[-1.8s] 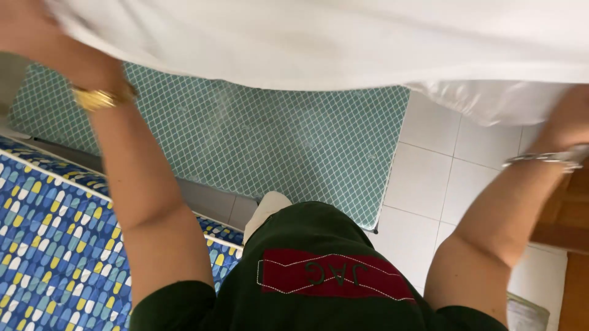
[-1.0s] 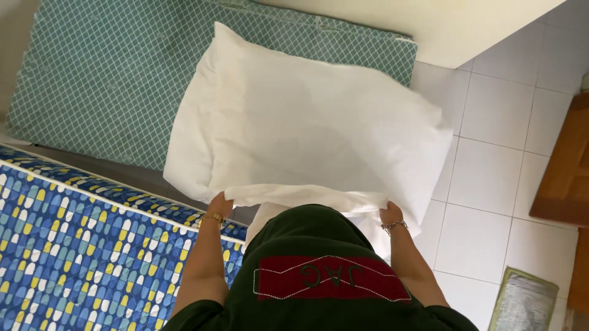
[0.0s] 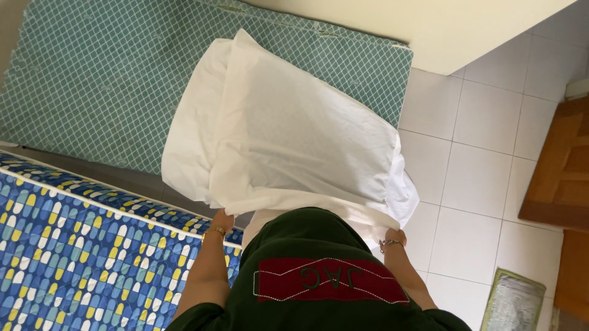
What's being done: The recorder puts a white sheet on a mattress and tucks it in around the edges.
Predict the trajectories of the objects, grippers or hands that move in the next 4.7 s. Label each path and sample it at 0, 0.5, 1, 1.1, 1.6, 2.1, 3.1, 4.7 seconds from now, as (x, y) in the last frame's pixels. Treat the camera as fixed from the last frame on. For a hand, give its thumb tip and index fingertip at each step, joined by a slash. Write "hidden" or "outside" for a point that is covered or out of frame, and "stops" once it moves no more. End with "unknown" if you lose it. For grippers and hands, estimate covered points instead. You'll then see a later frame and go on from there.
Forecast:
white bed sheet: (290, 138) (279, 133) (199, 84) (180, 85) (247, 125) (235, 109) (183, 111) (208, 31)
left hand: (234, 208)/(231, 208) (204, 177)/(209, 180) (67, 40)/(64, 28) (89, 68)/(73, 53) (167, 191)/(169, 185) (196, 186)/(196, 179) outside outside
right hand: (395, 190)/(392, 189) (390, 155)/(389, 150) (407, 131)/(400, 114) (365, 146)/(361, 137) (312, 237)/(313, 238) (254, 197)/(260, 191) (299, 155)/(302, 140) (540, 129)/(549, 109)

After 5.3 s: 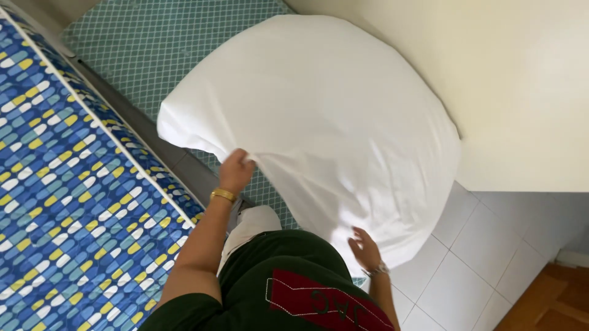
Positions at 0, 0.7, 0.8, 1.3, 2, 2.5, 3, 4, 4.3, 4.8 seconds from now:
white bed sheet: (322, 129) (297, 107) (293, 101) (273, 87) (288, 94) (238, 47) (229, 51) (184, 8) outside outside
left hand: (250, 161)/(246, 157) (230, 139)/(231, 137) (201, 120)/(204, 117) (139, 111)/(134, 97) (230, 139)/(224, 114) (159, 77)/(158, 53) (157, 58)/(156, 53) (109, 34)/(114, 31) (62, 19)/(70, 12) (67, 38)/(75, 27)
right hand: (350, 240)/(355, 228) (263, 157)/(261, 149) (261, 149)/(259, 139) (295, 145)/(294, 137) (225, 152)/(230, 121) (159, 92)/(162, 83) (143, 83)/(144, 86) (121, 46)/(129, 47) (64, 13)/(73, 16) (59, 20)/(70, 25)

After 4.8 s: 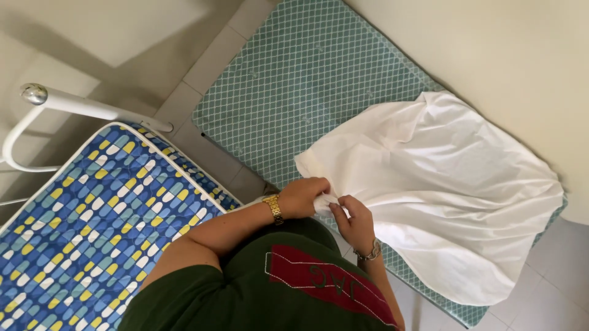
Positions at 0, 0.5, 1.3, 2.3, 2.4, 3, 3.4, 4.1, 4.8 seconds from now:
white bed sheet: (442, 188) (432, 175) (347, 129) (378, 134) (373, 133) (357, 109) (324, 93) (337, 104) (323, 49)
left hand: (322, 208)/(327, 195) (304, 177)/(310, 162) (183, 45)/(215, 52) (226, 103)/(248, 110) (226, 102)/(249, 111) (218, 90)/(224, 98) (203, 54)/(199, 70) (269, 43)/(284, 68) outside
right hand: (332, 205)/(338, 206) (306, 181)/(311, 168) (195, 140)/(195, 124) (247, 134)/(253, 124) (241, 128)/(249, 120) (222, 82)/(229, 88) (191, 50)/(193, 64) (176, 78)/(195, 95) (208, 15)/(221, 22)

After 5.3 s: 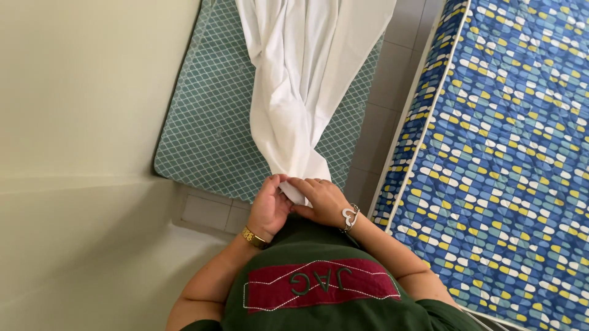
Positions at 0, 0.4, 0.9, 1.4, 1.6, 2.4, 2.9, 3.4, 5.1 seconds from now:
white bed sheet: (304, 74) (296, 82) (297, 70) (305, 86) (305, 82) (314, 89) (309, 92) (240, 69) (297, 97)
left hand: (275, 177)/(283, 179) (271, 184)/(280, 186) (277, 163)/(291, 159) (248, 135)/(264, 120) (289, 152)/(303, 142) (218, 162)/(229, 148) (246, 189)/(242, 189) (239, 148)/(242, 152) (317, 193)/(326, 186)
right hand: (296, 208)/(290, 179) (300, 209)/(289, 191) (312, 202)/(305, 202) (352, 203)/(349, 208) (349, 208)/(345, 213) (479, 138)/(478, 138) (353, 157)/(350, 143) (270, 139)/(268, 130) (371, 129)/(378, 117)

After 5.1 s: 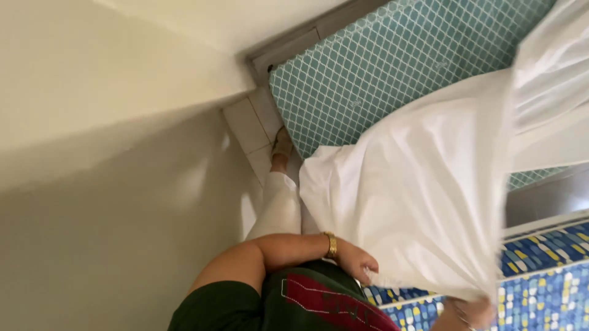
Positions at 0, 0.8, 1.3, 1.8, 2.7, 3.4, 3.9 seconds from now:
white bed sheet: (442, 175) (366, 56) (359, 71) (356, 83) (351, 88) (356, 91) (367, 99)
left hand: (370, 283)/(377, 274) (250, 106)/(249, 107) (279, 96)/(271, 82) (257, 100)/(252, 105) (269, 87)/(265, 85) (288, 121)/(283, 125) (284, 147)/(283, 147)
right hand: (459, 276)/(474, 271) (355, 119)/(358, 108) (329, 133)/(340, 107) (339, 148)/(340, 147) (376, 59)/(377, 57) (370, 115)/(373, 113) (384, 154)/(388, 154)

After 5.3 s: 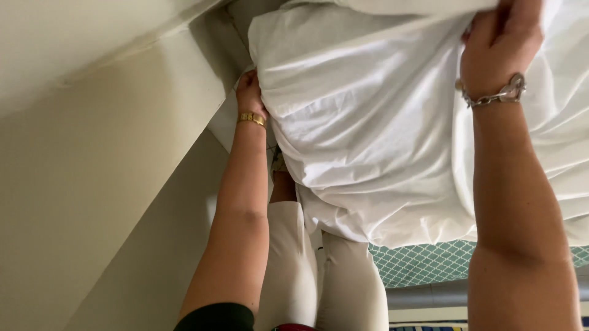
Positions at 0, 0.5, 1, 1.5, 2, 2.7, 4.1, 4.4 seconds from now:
white bed sheet: (414, 124) (420, 123) outside stops
left hand: (259, 72)/(260, 71) (280, 131)/(279, 123) (305, 249)/(303, 236) outside outside outside outside outside
right hand: (477, 14)/(480, 11) (492, 68)/(501, 57) (367, 275)/(376, 255) outside/(431, 324) outside outside outside outside

